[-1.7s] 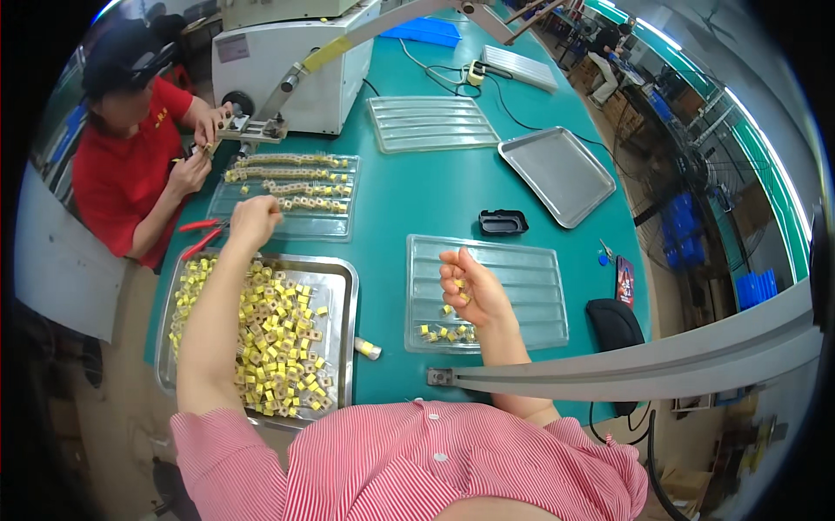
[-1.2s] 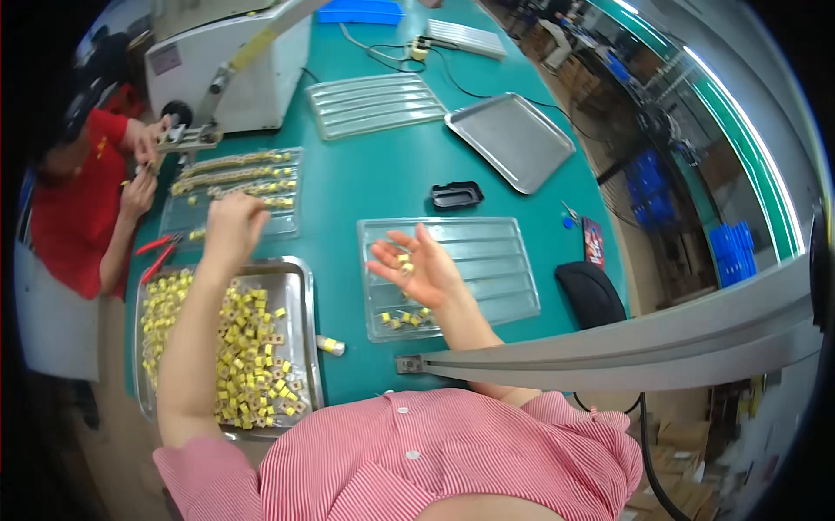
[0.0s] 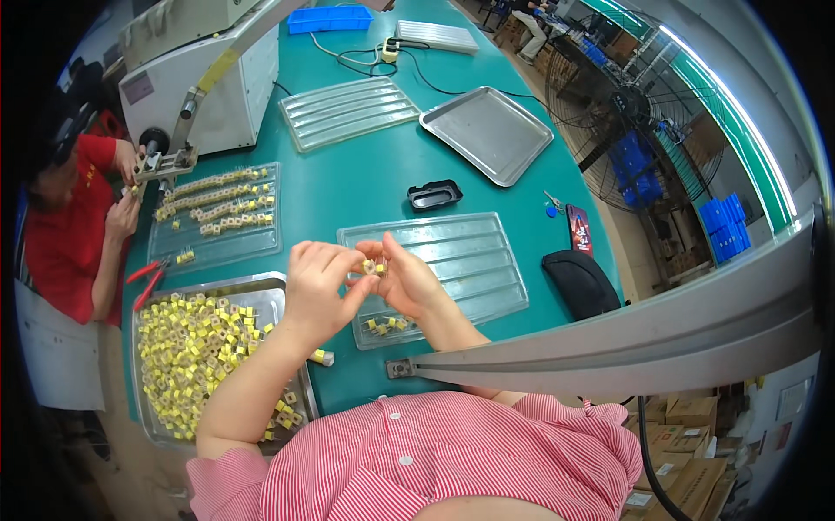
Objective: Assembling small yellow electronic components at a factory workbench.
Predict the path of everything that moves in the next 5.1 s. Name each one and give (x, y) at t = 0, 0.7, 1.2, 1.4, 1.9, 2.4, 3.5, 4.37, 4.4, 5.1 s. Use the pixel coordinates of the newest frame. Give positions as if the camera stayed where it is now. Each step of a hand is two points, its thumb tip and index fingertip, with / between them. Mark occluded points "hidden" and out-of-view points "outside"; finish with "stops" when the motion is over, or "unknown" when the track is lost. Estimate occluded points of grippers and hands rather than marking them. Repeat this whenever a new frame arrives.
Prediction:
small yellow component with pins: (368, 266) (370, 269) (373, 275) (378, 281) (383, 288) (383, 296) (378, 284) (368, 285) stops
small yellow component with pins: (380, 270) hidden hidden hidden hidden (405, 283) hidden hidden hidden (402, 279)
left hand: (367, 282)/(360, 264) (366, 281)/(355, 269) (359, 278)/(357, 275) (362, 279)/(363, 273) (370, 294)/(370, 282) (370, 300)/(370, 293) (375, 297)/(366, 282) (360, 294)/(356, 277) stops
right hand: (389, 234)/(359, 248) (379, 261)/(367, 264) (379, 273)/(371, 267) (382, 279)/(375, 269) (385, 289)/(379, 273) (385, 298)/(378, 281) (382, 281)/(383, 272) (375, 288)/(377, 272) stops

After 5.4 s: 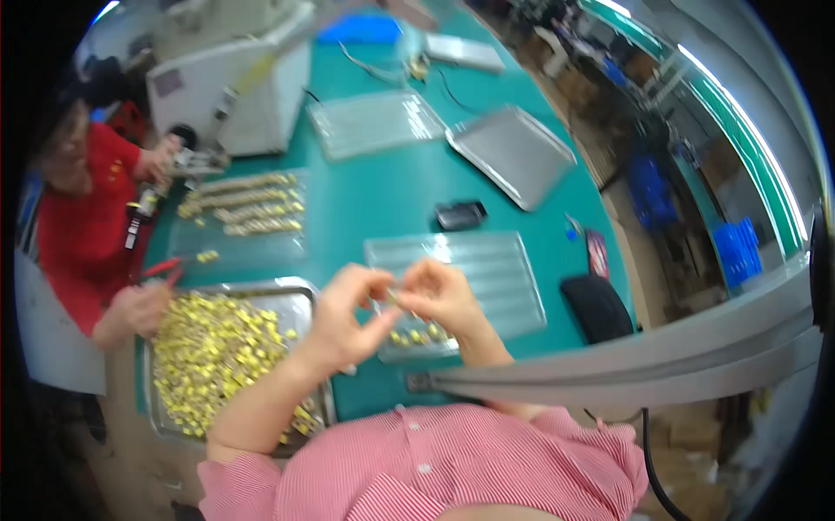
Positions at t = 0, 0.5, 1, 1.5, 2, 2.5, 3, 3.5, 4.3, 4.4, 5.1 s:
small yellow component with pins: (393, 294) (393, 287) (411, 289) (402, 296) (402, 309) (406, 310) (408, 314) (405, 292) (407, 301) stops
left hand: (390, 305)/(386, 283) (388, 306)/(389, 292) (394, 300)/(397, 282) (394, 311)/(388, 292) (391, 313)/(387, 307) (394, 317)/(395, 301) (393, 320)/(392, 306) (399, 315)/(393, 291) (391, 304)/(389, 298) (389, 303)/(385, 298) (397, 311)/(395, 298)
right hand: (400, 301)/(408, 288) (398, 279)/(390, 279) (408, 286)/(398, 293) (403, 293)/(397, 302) (403, 306)/(398, 311) (403, 310)/(400, 307) (401, 322)/(399, 312) (405, 292)/(403, 301) (402, 305)/(403, 311) (398, 305)/(399, 311) (407, 306)/(406, 306)

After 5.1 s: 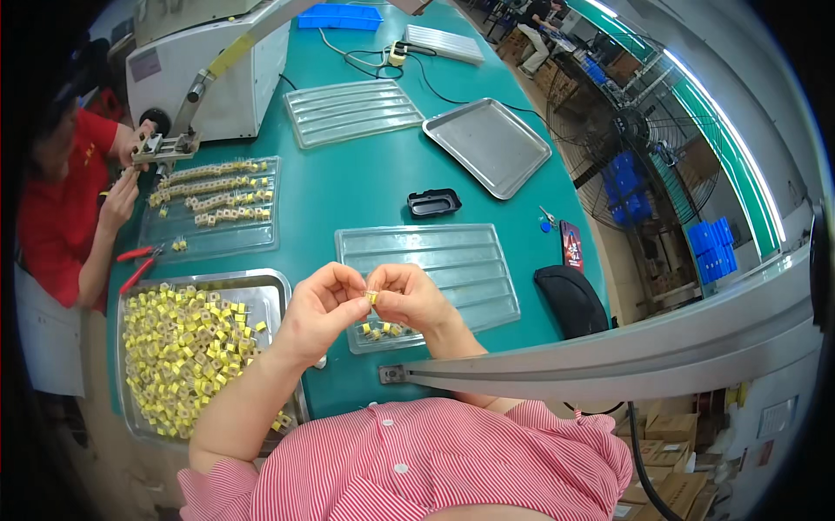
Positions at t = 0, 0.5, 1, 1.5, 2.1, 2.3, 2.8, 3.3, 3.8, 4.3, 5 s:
small yellow component with pins: (372, 297) (367, 299) (375, 294) (377, 293) (361, 278) (357, 269) (191, 233) (189, 237) (187, 243) stops
small yellow component with pins: hidden hidden hidden hidden (387, 300) (388, 294) (395, 280) (385, 274) (374, 271) (371, 267) (374, 274)
left hand: (366, 303)/(363, 290) (365, 302)/(361, 291) (372, 310)/(362, 293) (368, 308)/(362, 296) (344, 270)/(346, 273) (336, 258)/(342, 268) (186, 229)/(187, 233) (211, 236)/(211, 235) (303, 251)/(302, 236) (367, 285)/(367, 260) (369, 290)/(365, 263)
right hand: (376, 297)/(375, 297) (372, 301)/(372, 298) (375, 288)/(371, 293) (377, 291)/(373, 294) (374, 265)/(361, 289) (382, 250)/(360, 282) (396, 240)/(373, 258) (399, 236)/(370, 250) (404, 231)/(365, 243) (397, 235)/(359, 242) (384, 268)/(367, 265)

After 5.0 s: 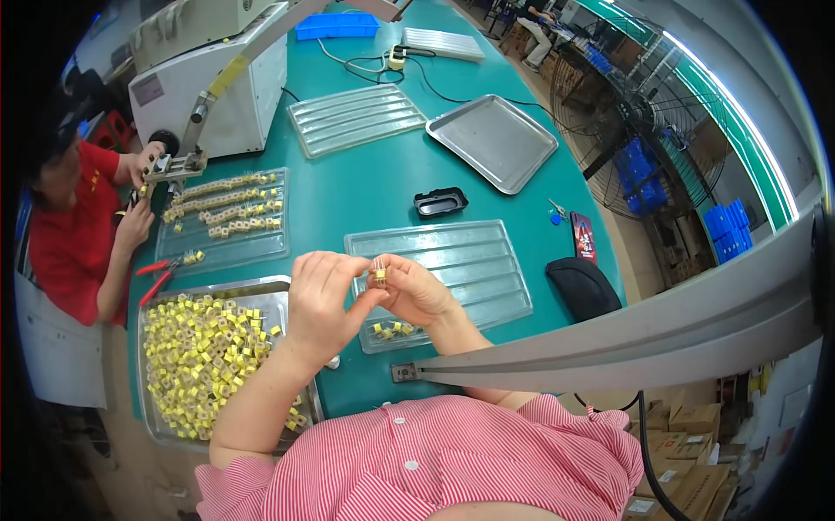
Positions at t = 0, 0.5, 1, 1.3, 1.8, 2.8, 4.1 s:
small yellow component with pins: (380, 275) (388, 281) (386, 282) (388, 284) (392, 288) (382, 278) (376, 290)
left hand: (375, 291)/(368, 265) (383, 292)/(374, 283) (377, 285)/(373, 283) (378, 290)/(376, 277) (383, 290)/(380, 279) (378, 290)/(374, 269) (375, 297)/(369, 284)
right hand: (389, 269)/(373, 266) (398, 274)/(383, 273) (391, 281)/(386, 273) (391, 282)/(388, 272) (393, 289)/(392, 278) (384, 277)/(381, 267) (380, 295)/(384, 282)

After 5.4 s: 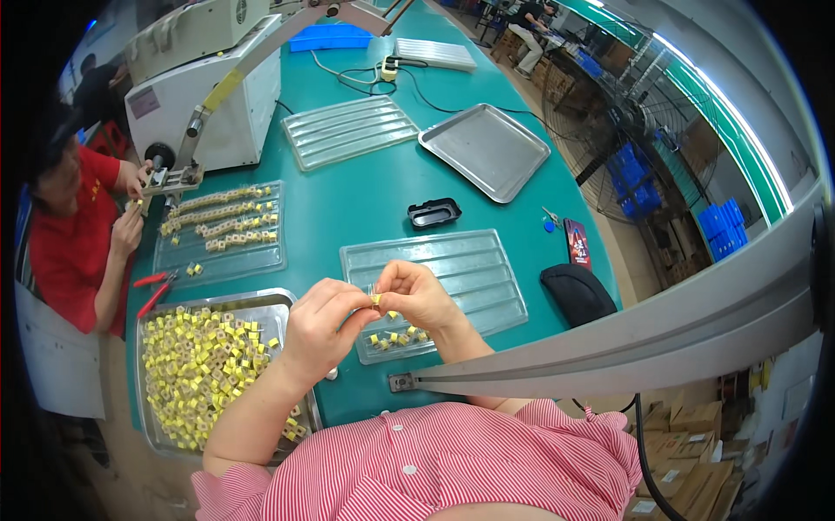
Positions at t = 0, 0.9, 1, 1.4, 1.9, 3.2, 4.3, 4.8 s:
small yellow component with pins: (374, 300) (365, 282) (369, 281) (371, 279) (370, 294) (370, 295) (374, 305) (378, 302)
left hand: (375, 314)/(366, 303) (352, 285)/(353, 285) (353, 282)/(360, 286) (356, 288)/(351, 280) (354, 294)/(354, 292) (367, 310)/(357, 298) (365, 301)/(362, 300) (368, 304)/(363, 294)
right hand: (379, 300)/(381, 290) (374, 285)/(370, 276) (373, 285)/(367, 275) (379, 276)/(368, 281) (377, 291)/(368, 298) (377, 290)/(370, 298) (380, 301)/(369, 301) (384, 299)/(371, 294)

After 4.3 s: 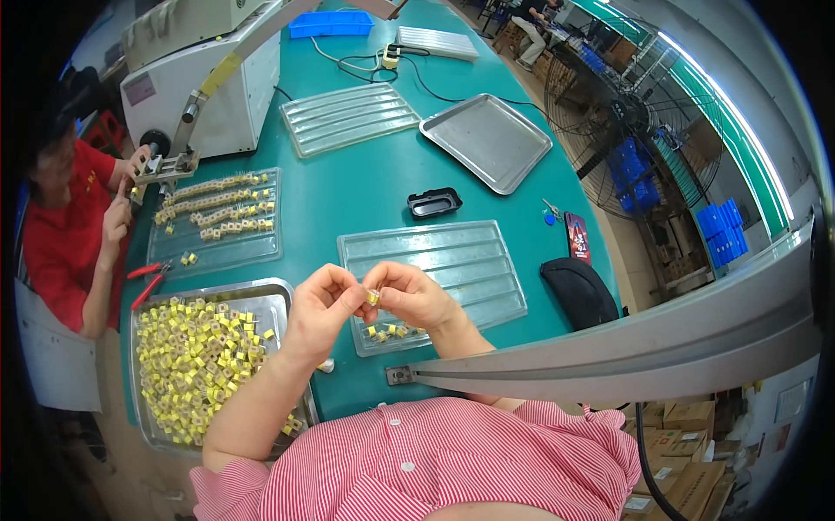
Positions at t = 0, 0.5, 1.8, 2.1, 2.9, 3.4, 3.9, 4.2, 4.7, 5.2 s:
small yellow component with pins: (373, 297) (377, 293) (371, 290) (369, 288) (368, 294) (355, 283) (240, 267) (194, 260) stops
left hand: (365, 292)/(361, 292) (367, 296)/(362, 285) (362, 296)/(359, 286) (361, 293)/(357, 288) (362, 296)/(356, 291) (348, 285)/(346, 273) (199, 252)/(190, 246) (180, 260)/(172, 253) (234, 351)/(231, 330) (309, 356)/(307, 333)
right hand: (379, 293)/(368, 293) (384, 291)/(371, 286) (378, 289)/(369, 288) (375, 286)/(364, 286) (372, 292)/(365, 288) (362, 288)/(355, 268) (365, 280)/(358, 272) (378, 272)/(370, 268) (408, 304)/(407, 290) (442, 312)/(441, 291)

